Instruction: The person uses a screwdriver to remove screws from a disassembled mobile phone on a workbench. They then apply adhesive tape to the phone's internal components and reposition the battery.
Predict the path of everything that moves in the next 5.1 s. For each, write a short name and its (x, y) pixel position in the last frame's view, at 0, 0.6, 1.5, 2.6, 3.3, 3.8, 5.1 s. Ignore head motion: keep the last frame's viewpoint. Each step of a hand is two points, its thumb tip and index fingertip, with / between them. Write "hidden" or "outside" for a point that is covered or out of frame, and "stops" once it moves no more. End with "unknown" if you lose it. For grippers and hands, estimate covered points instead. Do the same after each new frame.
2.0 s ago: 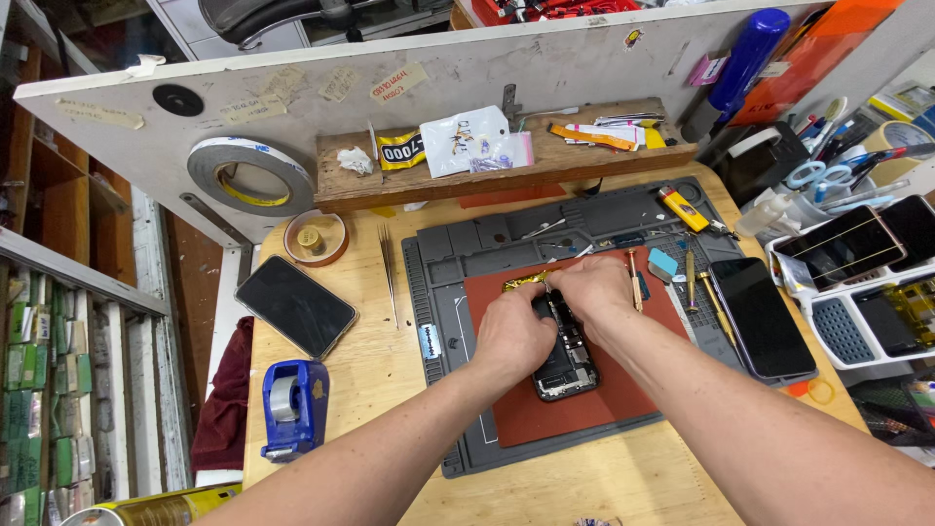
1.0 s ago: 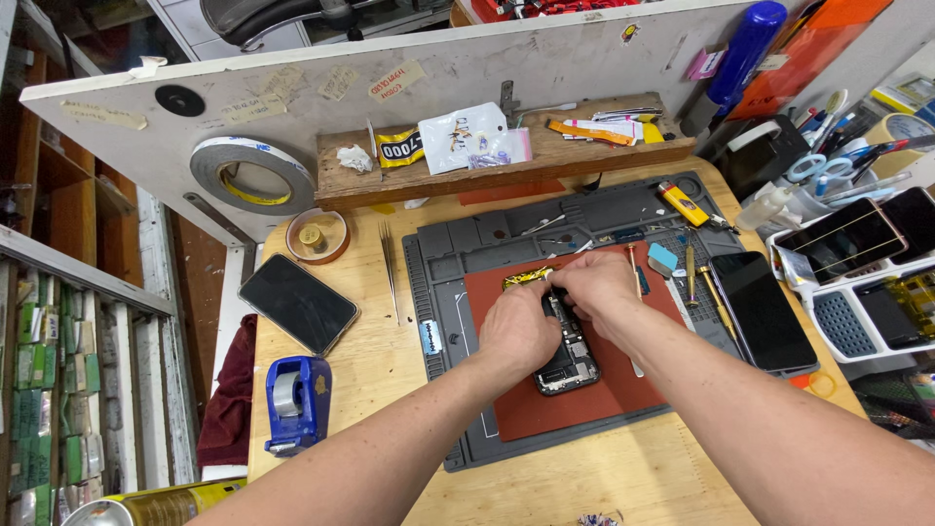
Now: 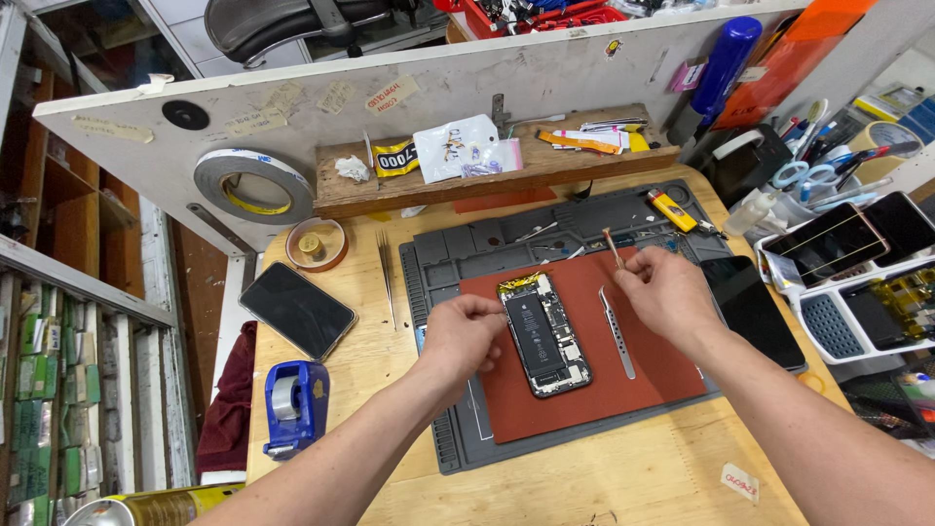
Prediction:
slim copper screwdriver with red cap: (617, 256) (516, 235) (473, 246) (516, 262) stops
left hand: (504, 318)/(506, 317) (477, 310)/(471, 288) (446, 302)/(434, 295) (474, 320)/(472, 316) (487, 306)/(479, 305) stops
right hand: (617, 275)/(628, 272) (508, 260)/(519, 231) (464, 251)/(475, 245) (504, 269)/(523, 245) (507, 265)/(543, 224) stops

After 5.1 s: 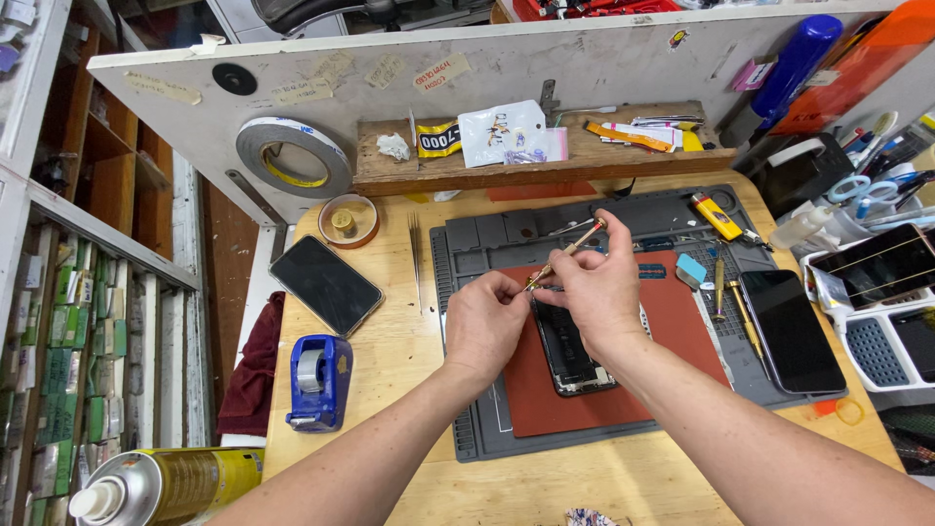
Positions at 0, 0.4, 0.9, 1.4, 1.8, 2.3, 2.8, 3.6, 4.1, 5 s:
slim copper screwdriver with red cap: (567, 251) (566, 252) (601, 241) (616, 242) (622, 252) (620, 261) (612, 262) (642, 271) (637, 279) (622, 268)
left hand: (525, 294)/(519, 300) (527, 294)/(519, 300) (533, 303)/(526, 295) (574, 333)/(573, 283) (565, 323)/(570, 277) (557, 309)/(576, 277) (559, 313)/(578, 276) (569, 317)/(572, 276) (572, 319)/(574, 275) (574, 322)/(573, 278)
right hand: (554, 254)/(596, 213) (553, 256)/(597, 215) (588, 244)/(645, 202) (607, 245)/(640, 205) (616, 257)/(641, 209) (609, 269)/(633, 222) (604, 271)/(624, 223) (638, 268)/(679, 244) (637, 272)/(677, 256) (615, 274)/(643, 230)

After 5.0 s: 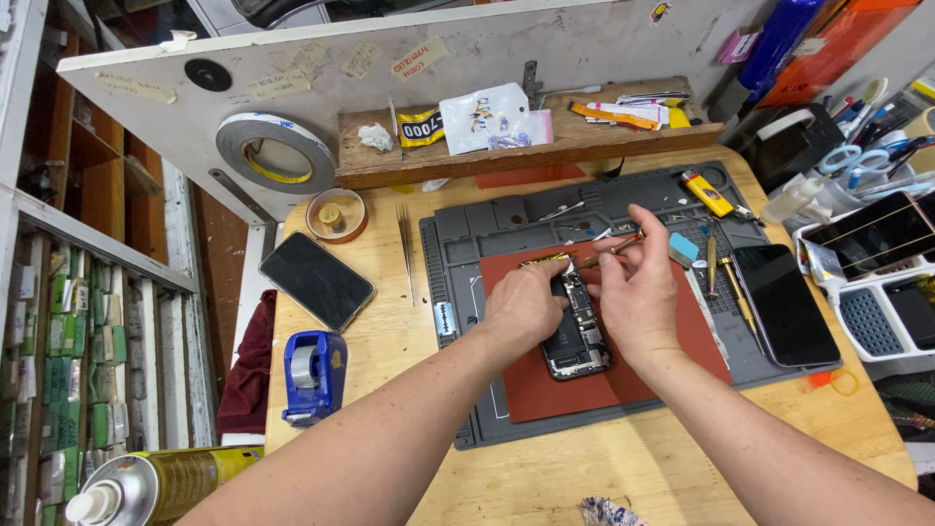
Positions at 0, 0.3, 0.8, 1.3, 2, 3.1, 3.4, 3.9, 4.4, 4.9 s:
slim copper screwdriver with red cap: (611, 251) (611, 252) (611, 253) (629, 255) (617, 269) (614, 273) (613, 273) (616, 247) (611, 250) (622, 249)
left hand: (565, 308)/(563, 264) (565, 307)/(563, 262) (565, 308)/(562, 263) (567, 305)/(556, 283) (566, 299)/(557, 300) (558, 300)/(552, 302) (559, 301)/(551, 302) (548, 298)/(561, 259) (560, 294)/(568, 265) (560, 298)/(566, 263)
right hand: (603, 258)/(630, 211) (605, 258)/(629, 212) (602, 261)/(626, 212) (619, 259)/(667, 225) (612, 271)/(656, 233) (605, 273)/(650, 233) (606, 273)/(649, 234) (605, 254)/(641, 202) (603, 258)/(634, 208) (614, 256)/(655, 207)

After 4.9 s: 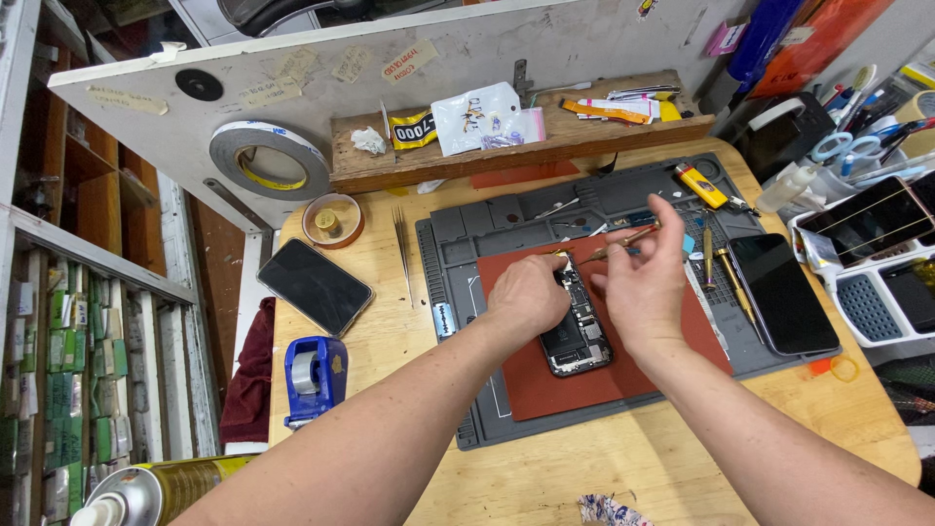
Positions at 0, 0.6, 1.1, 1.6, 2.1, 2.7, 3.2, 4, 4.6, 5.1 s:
slim copper screwdriver with red cap: (618, 244) (654, 262) (659, 272) (659, 278) (664, 287) (656, 289) (637, 294) (628, 299) (622, 299) (594, 312)
left hand: (558, 295)/(564, 260) (552, 301)/(563, 267) (555, 331)/(577, 296) (560, 332)/(583, 298) (602, 391)/(575, 293) (607, 363)/(573, 291) (599, 360)/(578, 290) stops
right hand: (611, 251)/(650, 201) (640, 262)/(686, 218) (647, 273)/(684, 228) (646, 280)/(681, 233) (650, 289)/(686, 241) (648, 287)/(683, 240) (628, 301)/(651, 249) (620, 309)/(636, 254) (615, 311)/(627, 258) (596, 328)/(588, 285)

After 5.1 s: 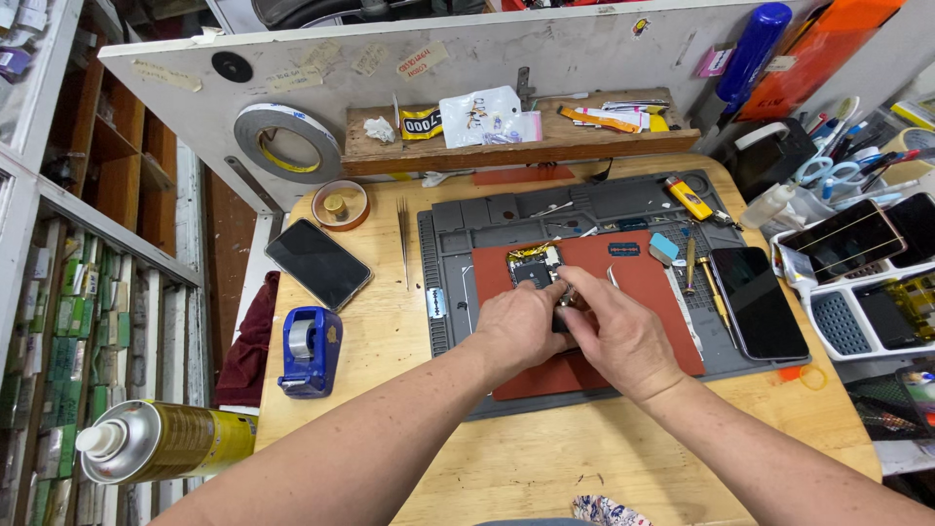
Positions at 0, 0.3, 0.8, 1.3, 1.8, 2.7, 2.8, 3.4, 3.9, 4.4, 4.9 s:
slim copper screwdriver with red cap: (570, 295) (580, 292) (565, 290) (564, 296) (602, 282) (626, 270) stops
gold screwdriver with purple cap: (690, 262) (690, 262) (690, 262) (690, 262) (690, 262) (690, 262) (690, 262) (690, 262) (683, 243) (681, 227) (677, 206)
left hand: (572, 344)/(565, 286) (582, 347)/(562, 289) (578, 346)/(567, 299) (577, 342)/(565, 297) (578, 346)/(563, 284) (513, 311)/(502, 317) (485, 298)/(481, 304) (470, 275)/(467, 279) (464, 280)/(465, 285) (452, 236)/(450, 234) (452, 239)/(449, 240)
right hand: (571, 311)/(566, 270) (575, 302)/(574, 258) (565, 302)/(564, 268) (569, 306)/(559, 272) (594, 290)/(599, 249) (664, 266)/(676, 242) (679, 264)/(686, 249) (695, 281)/(701, 270) (680, 270)/(696, 264) (680, 271)/(675, 264) (669, 224)/(669, 217)

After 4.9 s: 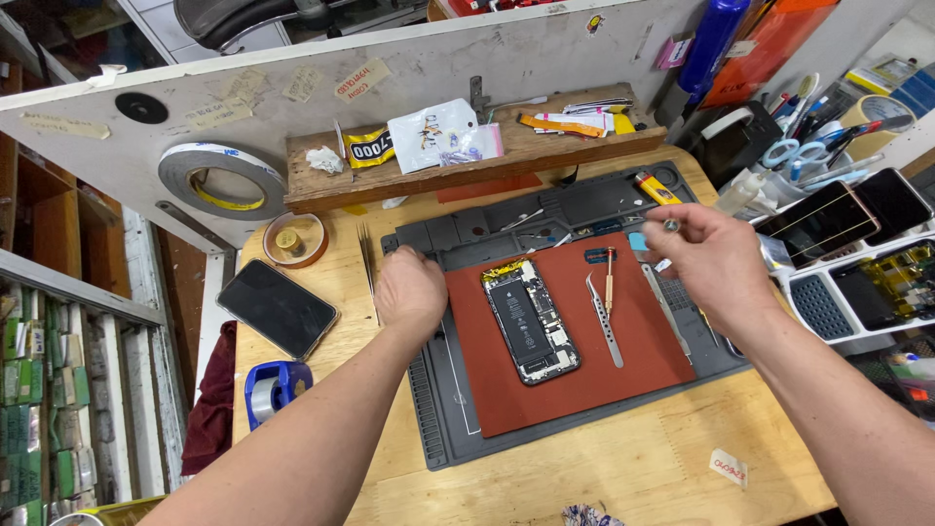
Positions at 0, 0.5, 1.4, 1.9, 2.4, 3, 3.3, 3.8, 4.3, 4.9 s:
gold screwdriver with purple cap: (665, 226) (636, 238) (450, 239) (465, 251) (517, 261) (522, 265) stops
left hand: (426, 264)/(422, 263) (427, 272)/(423, 272) (415, 298)/(411, 278) (440, 282)/(429, 276) (474, 281)/(465, 285) (484, 289)/(474, 295) (481, 290)/(471, 296) (481, 293)/(472, 299) stops
right hand: (653, 231)/(650, 221) (638, 225)/(634, 227) (456, 234)/(462, 214) (482, 241)/(496, 221) (532, 239)/(542, 221) (542, 242)/(545, 218) (537, 241)/(541, 215) (535, 245)/(539, 219) stops

